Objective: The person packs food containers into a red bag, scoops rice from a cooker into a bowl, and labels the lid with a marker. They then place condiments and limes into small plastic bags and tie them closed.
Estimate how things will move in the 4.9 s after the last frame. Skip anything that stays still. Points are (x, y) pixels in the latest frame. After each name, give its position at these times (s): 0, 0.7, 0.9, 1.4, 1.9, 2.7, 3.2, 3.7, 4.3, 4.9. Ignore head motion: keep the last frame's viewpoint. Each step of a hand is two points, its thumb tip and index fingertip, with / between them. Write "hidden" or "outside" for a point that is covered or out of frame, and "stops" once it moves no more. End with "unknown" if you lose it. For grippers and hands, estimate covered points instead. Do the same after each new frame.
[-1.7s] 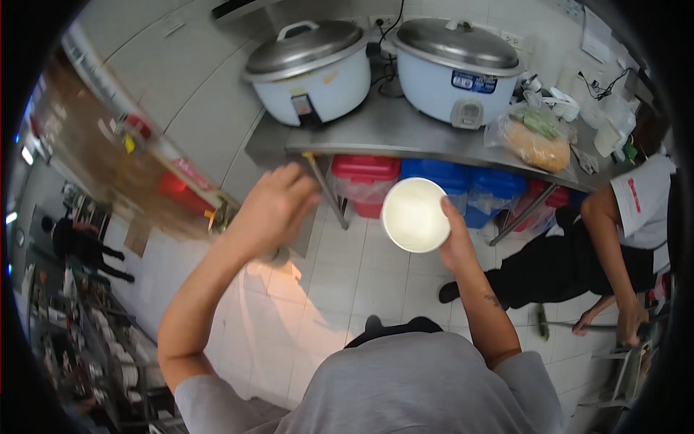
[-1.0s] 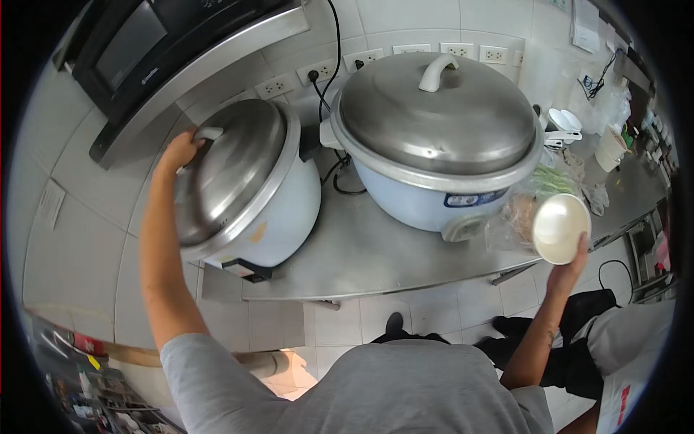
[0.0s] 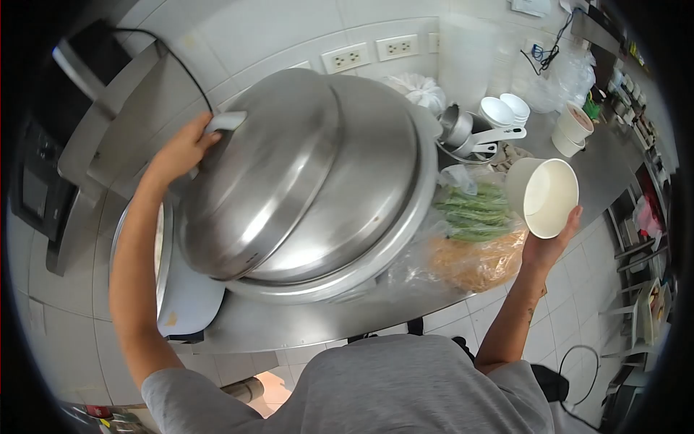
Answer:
white paper bowl: (545, 197) (567, 217) (567, 214) (551, 207) (536, 196) (540, 185) (242, 346) (182, 301) (153, 290) (133, 263)
steel rice cooker lid: (258, 174) (218, 195) stops
white plastic rice paddle: (493, 136) (493, 136) (493, 136) (510, 128) (512, 135) (445, 55) (132, 285) (120, 236) (117, 243) (122, 264)
left hand: (216, 135)/(215, 122) (471, 124)/(468, 124) (470, 133)/(468, 135) (499, 134)/(503, 118) (503, 138)/(507, 125) (431, 22)/(427, 28) (112, 282)/(115, 275) (114, 250)/(116, 242) (118, 255)/(117, 250) (118, 273)/(118, 268)
right hand: (581, 211)/(569, 192) (593, 226)/(582, 214) (591, 223)/(580, 209) (577, 210)/(560, 196) (564, 197)/(546, 183) (572, 199)/(558, 181) (238, 320)/(232, 280) (181, 292)/(184, 277) (148, 297)/(157, 268) (128, 270)/(138, 243)

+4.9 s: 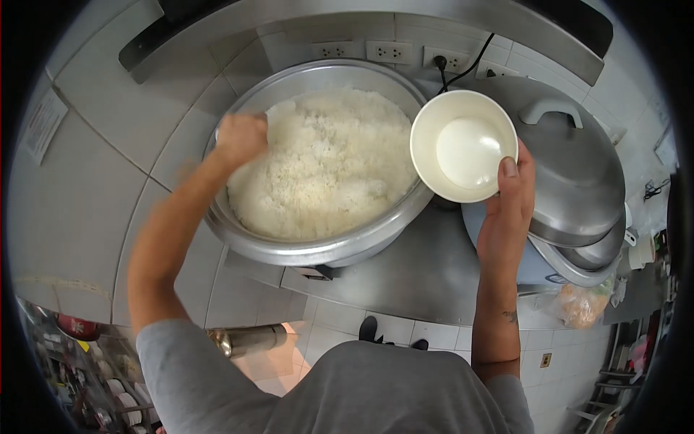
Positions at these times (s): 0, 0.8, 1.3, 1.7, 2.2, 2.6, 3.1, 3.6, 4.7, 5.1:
white paper bowl: (463, 146) (440, 91) (357, 114) (405, 102) (419, 101) (352, 108) (402, 93) (415, 99) (360, 115) (366, 122)
white plastic rice paddle: (266, 125) (320, 193) (280, 68) (297, 159) (334, 204) (307, 86) (306, 123) (342, 205) (328, 96) (345, 103)
left hand: (254, 133)/(255, 126) (308, 181)/(303, 194) (259, 92)/(261, 86) (267, 182)/(269, 174) (317, 199)/(313, 209) (284, 106)/(281, 97) (284, 143)/(283, 137) (328, 201)/(322, 210) (267, 122)/(311, 90) (279, 141)/(310, 109)
right hand: (510, 162)/(504, 137) (459, 87)/(479, 84) (375, 80)/(394, 94) (448, 78)/(436, 93) (459, 88)/(461, 95) (375, 78)/(388, 90) (438, 72)/(438, 86) (454, 81)/(454, 95) (387, 81)/(382, 94) (407, 91)/(395, 99)

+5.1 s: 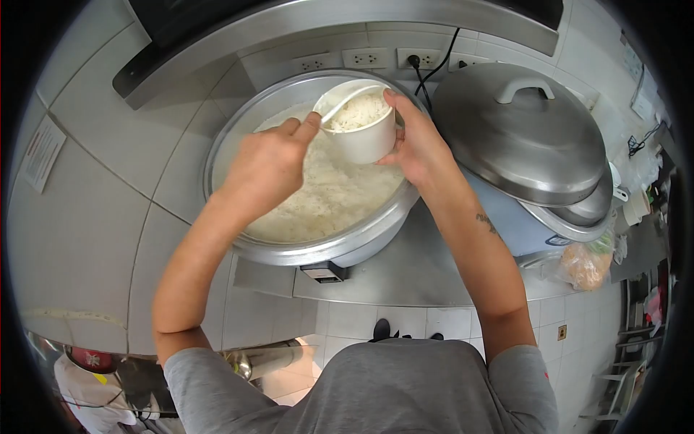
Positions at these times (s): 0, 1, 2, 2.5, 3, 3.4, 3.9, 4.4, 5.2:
white paper bowl: (358, 122) (593, 293) (588, 268) (587, 278) (613, 307) (623, 281) (642, 263) (652, 254) (649, 240)
steel rice cooker lid: (520, 133) (547, 143) (335, 146) (388, 148) (388, 148) (388, 148) (388, 148) (388, 148) hidden
white plastic rice paddle: (342, 104) (555, 90) (314, 87) (582, 157) (624, 305) (632, 265) (614, 178) hidden hidden
left hand: (284, 146)/(308, 115) (535, 85)/(538, 74) (274, 104)/(286, 76) (580, 182)/(566, 174) (620, 302)/(619, 297) (627, 271)/(630, 267) (614, 185)/(612, 181) (652, 195)/(651, 194) (624, 157)/(622, 155)
right hand: (391, 89)/(380, 98) (619, 298)/(603, 285) (612, 276)/(599, 264) (613, 285)/(597, 278) (629, 312)/(621, 307) (638, 286)/(630, 281) (652, 266)/(646, 262) (661, 255)/(656, 254) (660, 240)/(657, 239)

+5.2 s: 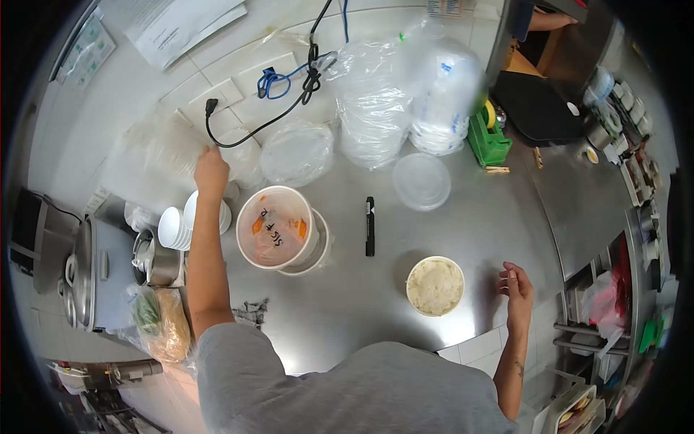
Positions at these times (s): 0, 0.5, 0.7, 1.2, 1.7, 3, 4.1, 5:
white paper bowl: (435, 286) (435, 286) (435, 286) (435, 286) (435, 286) (435, 286) (435, 286) (494, 248)
clear plastic bowl lid: hidden hidden hidden hidden (122, 124) (451, 291) (435, 286) (494, 247)
left hand: (216, 157)/(218, 154) (136, 125)/(140, 117) (154, 132)/(148, 129) (155, 114)/(142, 121) (109, 106)/(108, 111) (429, 273)/(426, 271) (422, 278)/(417, 262) (476, 197)/(474, 201)
right hand: (511, 270)/(503, 264) (477, 246)/(471, 240) (464, 246)/(459, 239) (469, 253)/(464, 244) (459, 247)/(453, 242) (532, 353)/(528, 364) (450, 265)/(441, 254) (510, 189)/(498, 189)

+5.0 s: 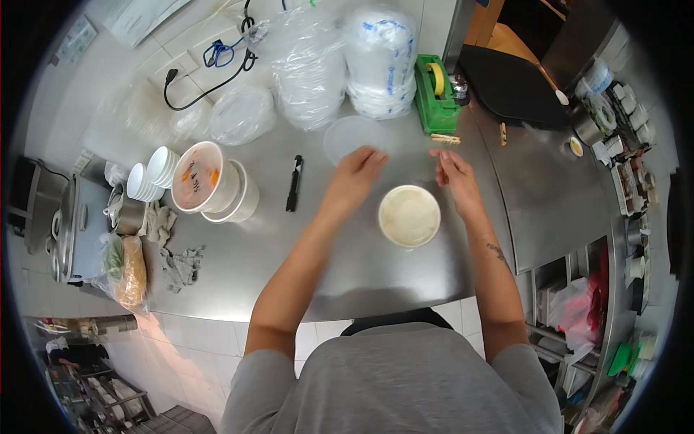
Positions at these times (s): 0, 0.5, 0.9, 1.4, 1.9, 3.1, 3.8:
white paper bowl: (409, 216) (409, 216) (409, 216) (409, 216) (409, 212) (403, 201) (389, 204)
clear plastic bowl lid: (409, 216) (409, 216) (409, 216) (409, 216) (409, 212) (403, 201) (389, 203)
black marker: (294, 183) (294, 183) (294, 183) (294, 183) (294, 183) (319, 177) (346, 183)
strip of clear tape: hidden hidden (461, 234) (385, 247) hidden hidden hidden
left hand: (381, 154)/(384, 159) (463, 135)/(457, 142) (479, 236)/(476, 239) (379, 257)/(374, 267) (385, 241)/(374, 232) (324, 172)/(316, 171) (333, 167)/(354, 174)
right hand: (442, 154)/(429, 154) (459, 100)/(443, 111) (441, 114)/(435, 117) (428, 173)/(431, 157) (422, 189)/(418, 183) (425, 164)/(422, 162) (399, 180)/(409, 181)

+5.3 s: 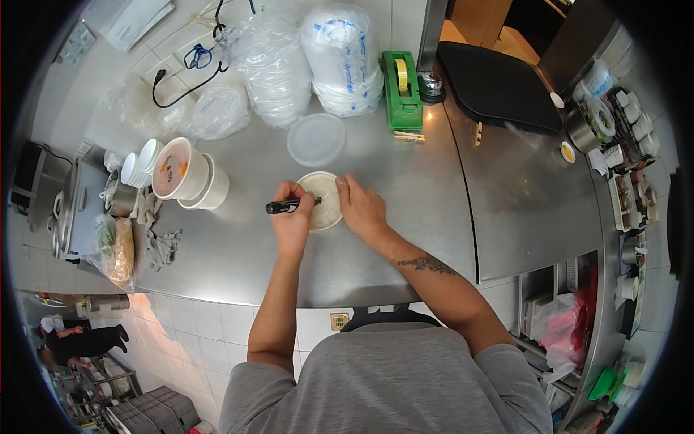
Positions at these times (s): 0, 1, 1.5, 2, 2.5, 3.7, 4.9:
white paper bowl: (320, 201) (316, 201) (316, 201) (316, 201) (279, 205) (288, 211) hidden
clear plastic bowl lid: (320, 201) (315, 200) (315, 200) (315, 200) (278, 204) (278, 203) hidden
black marker: (291, 204) (352, 154) (368, 123) (355, 139) (355, 139) (355, 139) hidden
gray cleaning rag: (163, 247) (163, 247) (163, 247) (163, 247) (196, 243) (415, 290) (614, 272)
wooden clothespin: (478, 133) (478, 133) (476, 126) (395, 143) (392, 144) (392, 144) hidden
left hand: (309, 192)/(304, 197) (378, 147)/(376, 164) (380, 128)/(364, 139) (291, 183)/(285, 179) (194, 238)/(180, 228) (401, 282)/(410, 260) (613, 287)/(618, 277)
right hand: (341, 180)/(345, 190) (397, 145)/(359, 143) (464, 135)/(468, 129) (387, 146)/(389, 137) (302, 190)/(308, 178) (524, 356)/(521, 351) (616, 324)/(616, 321)

